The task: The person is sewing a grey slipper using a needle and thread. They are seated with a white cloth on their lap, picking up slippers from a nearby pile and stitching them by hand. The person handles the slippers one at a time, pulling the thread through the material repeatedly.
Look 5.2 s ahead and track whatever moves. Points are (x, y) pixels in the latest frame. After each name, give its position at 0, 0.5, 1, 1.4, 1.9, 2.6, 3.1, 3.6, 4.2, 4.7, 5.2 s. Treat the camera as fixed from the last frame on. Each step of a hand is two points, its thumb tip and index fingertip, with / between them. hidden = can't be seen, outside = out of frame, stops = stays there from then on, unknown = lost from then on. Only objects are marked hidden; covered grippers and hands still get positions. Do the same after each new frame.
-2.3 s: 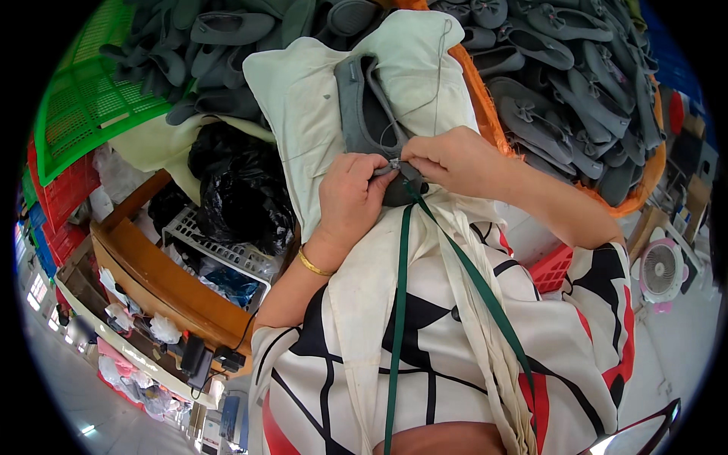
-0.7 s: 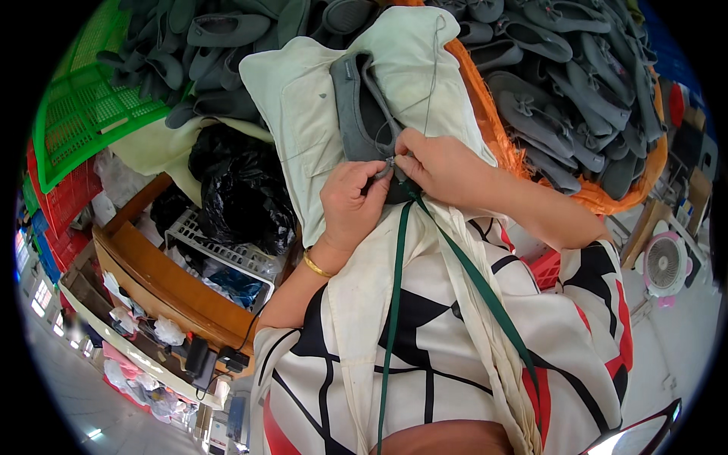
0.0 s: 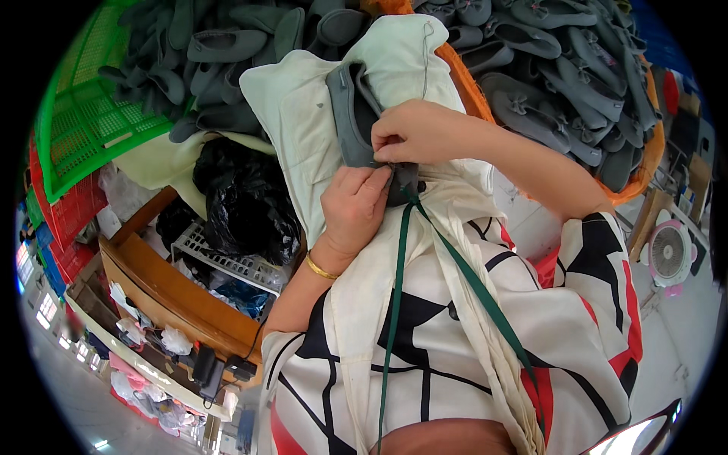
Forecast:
grey slipper with bow: (362, 132) (357, 128) (348, 125) (351, 84) (371, 133) (369, 131) (370, 130) (360, 130) (293, 111) (319, 150) (322, 146)
needle with grey thread: (377, 160) (372, 161) (356, 165) (323, 145) (373, 21) (395, 92) (399, 125) (353, 103) (426, 48) (453, 73) (304, 114)
left hand: (381, 185)/(388, 173) (379, 187)/(386, 172) (377, 184)/(386, 172) (387, 182)/(394, 173) (384, 180)/(383, 167) (386, 177)/(384, 165) (391, 177)/(387, 168) (385, 170)/(376, 161) (265, 171)/(260, 150) (254, 101)/(255, 98) (304, 138)/(289, 134)
right hand: (385, 153)/(388, 150) (385, 165)/(389, 156) (365, 160)/(375, 152) (335, 155)/(343, 147) outside (427, 103)/(407, 88) (407, 128)/(415, 124) (359, 113)/(376, 114) (431, 46)/(436, 43) (462, 76)/(471, 71) (318, 126)/(307, 113)

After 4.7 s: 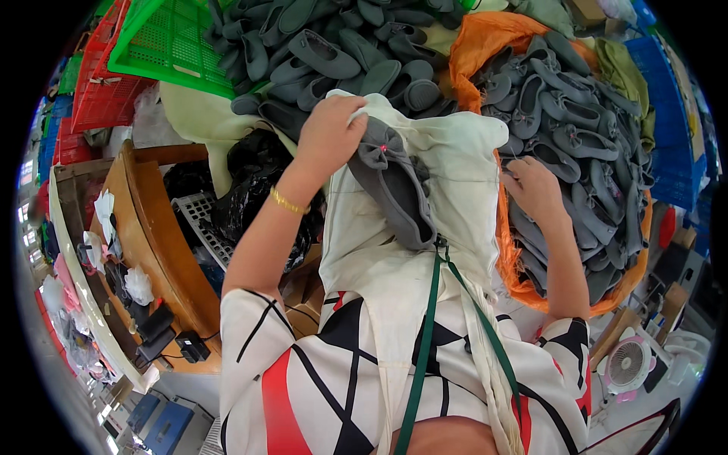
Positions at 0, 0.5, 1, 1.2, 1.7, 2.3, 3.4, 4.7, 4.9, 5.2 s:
needle with grey thread: (502, 171) (392, 149) (394, 148) (404, 152) (429, 103) (442, 159) (389, 160) (380, 156) stops
left hand: (363, 117)/(361, 115) (382, 167)/(372, 158) (384, 172)/(379, 164) (375, 159)/(375, 160) (375, 139)/(373, 153) (371, 148)/(366, 150) (372, 148)/(370, 151) (362, 148)/(365, 153) stops
right hand: (507, 175)/(514, 173) (398, 164)/(396, 150) (396, 169)/(397, 157) (395, 176)/(407, 171) (448, 100)/(435, 111) (472, 142)/(460, 158) (400, 166)/(397, 163) (389, 158)/(388, 155) stops

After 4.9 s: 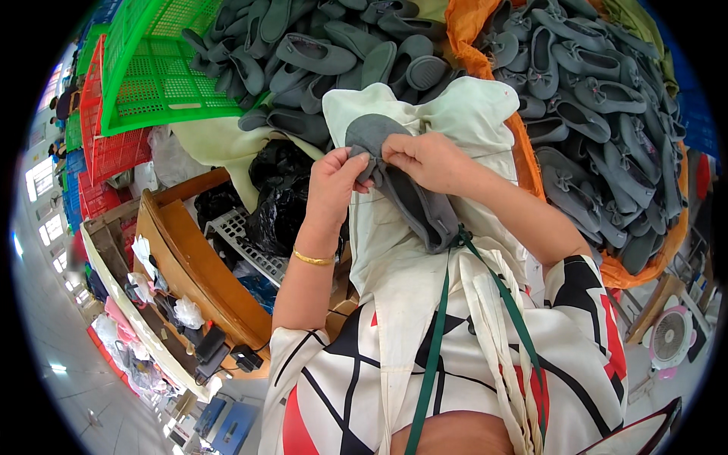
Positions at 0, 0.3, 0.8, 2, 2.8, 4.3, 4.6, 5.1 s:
grey slipper with bow: (405, 188) (405, 191) (407, 188) (417, 179) (421, 196) (429, 221) (431, 221) (421, 223)
needle with grey thread: (382, 159) (383, 156) (384, 145) hidden (378, 95) (529, 169) (505, 169) (435, 180)
left hand: (364, 155)/(371, 159) (363, 156)/(371, 156) (366, 155)/(371, 154) (381, 152)/(376, 142) (401, 164)/(376, 144) (437, 192)/(431, 196) (432, 194)/(427, 195) (425, 181)/(425, 184)
right hand: (395, 159)/(393, 156) (393, 156)/(394, 151) (390, 146)/(394, 142) (650, 54)/(644, 40) (381, 90)/(382, 113) (536, 176)/(539, 170) (508, 180)/(509, 170) (444, 184)/(445, 180)

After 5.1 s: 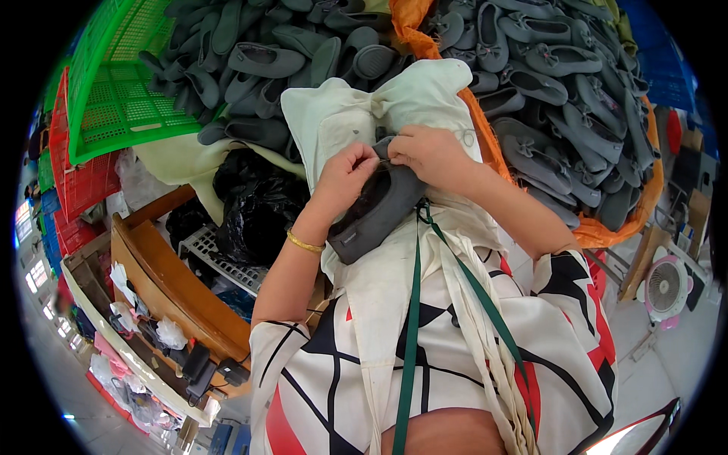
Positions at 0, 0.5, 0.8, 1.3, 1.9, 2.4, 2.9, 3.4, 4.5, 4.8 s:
grey slipper with bow: (381, 205) (385, 198) (391, 195) (409, 208) (403, 219) (412, 225) (409, 221) (405, 222) (405, 213) (409, 214)
needle with grey thread: (388, 158) (548, 111) (607, 188) (602, 217) (579, 216) (436, 223) (426, 180) (415, 185) (628, 211) (669, 242)
left hand: (379, 162)/(380, 165) (368, 164)/(369, 169) (382, 166)/(374, 172) (409, 177)/(392, 173) (413, 173)/(412, 157) (436, 201)/(428, 208) (415, 196)/(413, 197) (412, 191)/(409, 189) (415, 176)/(410, 176) (421, 173)/(418, 175)
right hand: (398, 161)/(398, 156) (564, 111)/(567, 114) (621, 187)/(618, 187) (612, 219)/(608, 218) (577, 222)/(579, 217) (444, 231)/(448, 227) (438, 194)/(440, 188) (425, 186)/(425, 184) (644, 217)/(641, 221) (681, 252)/(680, 251)

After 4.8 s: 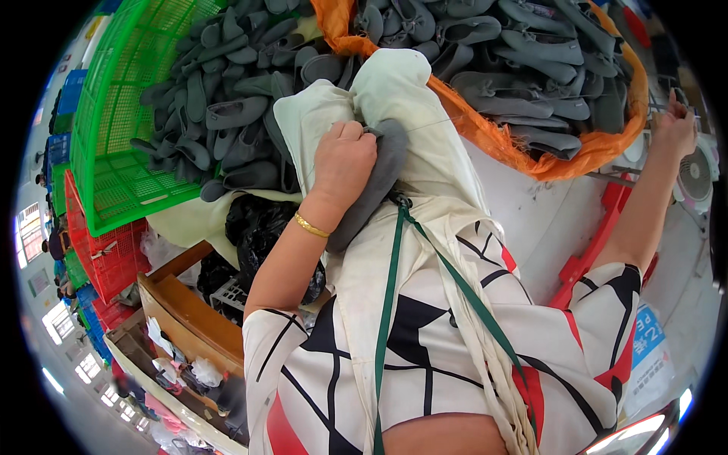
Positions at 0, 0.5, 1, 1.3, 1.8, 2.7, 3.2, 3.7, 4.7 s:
grey slipper with bow: (375, 184) (373, 188) (376, 188) (375, 188) (372, 191) (387, 177) (387, 173) (365, 165) (364, 168)
needle with grey thread: (671, 108) (402, 130) (426, 105) stops
small black thread snips: (400, 199) (400, 199) (404, 203) (434, 177) (386, 146) (415, 190) stops
left hand: (371, 142)/(368, 145) (365, 139)/(367, 142) (368, 135)/(369, 139) (367, 136)/(367, 140) (368, 140)/(369, 143) (385, 176)/(381, 174) (381, 178)/(379, 159) (373, 179)/(368, 159) (354, 169)/(359, 157)
right hand: (685, 109)/(684, 107) (419, 143)/(415, 136) (397, 218)/(419, 198) (428, 190)/(425, 175) (386, 153)/(401, 146) (423, 157)/(424, 148) (445, 111)/(441, 107) (394, 145)/(400, 137) (385, 145)/(393, 135)

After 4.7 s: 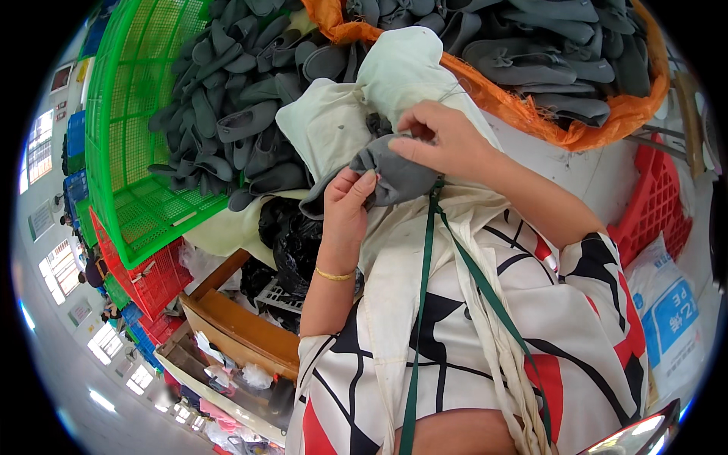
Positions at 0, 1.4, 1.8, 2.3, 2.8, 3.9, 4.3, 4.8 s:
small black thread snips: (438, 184) (437, 166) (429, 155) stops
grey fabric bow with pink bead: hidden (353, 147) (360, 159) (381, 170) (381, 173) (396, 205) (395, 206) (396, 211)
left hand: (370, 175)/(375, 161) (352, 148)/(340, 138) (366, 163)/(361, 159) (385, 180)/(382, 170) (387, 183)/(369, 163) (387, 211)/(378, 202) (387, 212)/(378, 204) (393, 219)/(385, 207)
right hand: (398, 146)/(407, 131) (420, 131)/(412, 127) (383, 159)/(380, 139) (388, 166)/(396, 161) (397, 162)/(394, 158) (420, 195)/(408, 194) (416, 197)/(405, 196) (413, 205)/(405, 205)

